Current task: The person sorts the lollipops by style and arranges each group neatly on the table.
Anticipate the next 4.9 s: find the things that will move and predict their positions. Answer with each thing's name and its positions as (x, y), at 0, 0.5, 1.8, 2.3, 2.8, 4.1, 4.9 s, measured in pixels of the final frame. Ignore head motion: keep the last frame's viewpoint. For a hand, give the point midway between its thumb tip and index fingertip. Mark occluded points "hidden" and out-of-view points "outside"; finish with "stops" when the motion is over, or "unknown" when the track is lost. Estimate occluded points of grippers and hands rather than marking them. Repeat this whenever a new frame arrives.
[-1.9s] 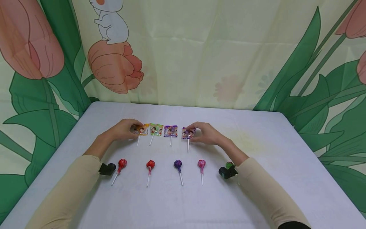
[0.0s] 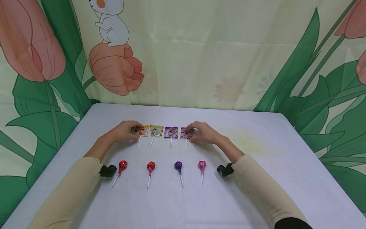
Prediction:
right hand: (190, 135) (197, 138) (214, 149) (222, 154) (231, 156) (247, 172) (245, 172)

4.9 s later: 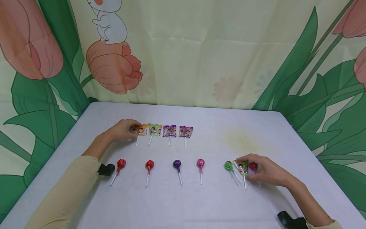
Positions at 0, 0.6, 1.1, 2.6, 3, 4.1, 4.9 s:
green flat-packet lollipop: (242, 167) (240, 159) (232, 148) (210, 136) (206, 136) (202, 132) (202, 133)
right hand: (243, 170) (242, 163) (234, 152) (211, 139) (206, 138) (202, 135) (205, 135)

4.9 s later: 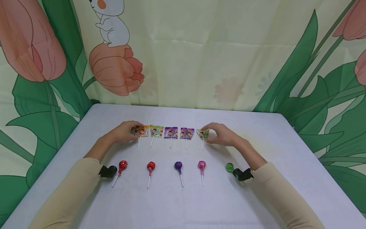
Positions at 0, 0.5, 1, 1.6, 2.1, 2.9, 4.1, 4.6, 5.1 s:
red round lollipop: (122, 166) (122, 166) (122, 166) (122, 166) (122, 166) (123, 165) (124, 164) (135, 156) (136, 153)
left hand: (142, 132) (141, 130) (136, 135) (129, 148) (127, 161) (127, 166) (128, 166) (139, 158) (140, 155)
right hand: (206, 136) (207, 135) (199, 142) (182, 154) (164, 161) (151, 169) stops

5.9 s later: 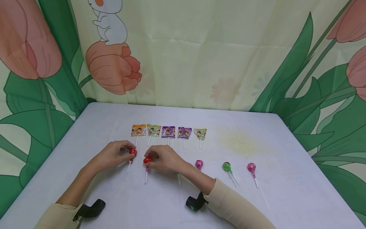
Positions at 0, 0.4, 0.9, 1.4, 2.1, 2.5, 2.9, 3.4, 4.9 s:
red round lollipop: (147, 162) (143, 154) stops
purple round lollipop: (175, 167) (175, 167) (175, 167) (175, 167) (175, 167) (175, 167) (175, 167) (175, 165) (168, 156)
right hand: (147, 162) (143, 155) (143, 153) (145, 153) (154, 154) (160, 156) (169, 158) (175, 164) (168, 156)

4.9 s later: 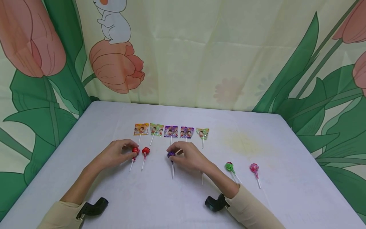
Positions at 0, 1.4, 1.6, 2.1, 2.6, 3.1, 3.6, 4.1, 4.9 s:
purple round lollipop: (171, 155) (157, 151) stops
right hand: (170, 156) (155, 152) (155, 152) (156, 152) (161, 151) (167, 153) (177, 153) (186, 155) (199, 159)

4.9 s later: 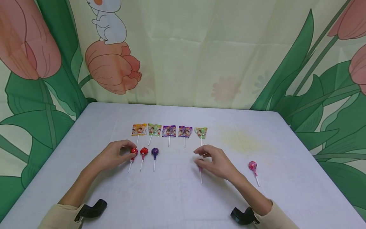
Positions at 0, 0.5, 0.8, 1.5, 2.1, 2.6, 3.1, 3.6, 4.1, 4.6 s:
pink round lollipop: (200, 163) (200, 162) (200, 163) (200, 162) (197, 160) (190, 156) (181, 153) (175, 151) (169, 150) (165, 151)
right hand: (197, 158) (199, 162) (200, 164) (200, 163) (196, 161) (190, 156) (180, 152) (174, 151) (168, 151) (165, 151)

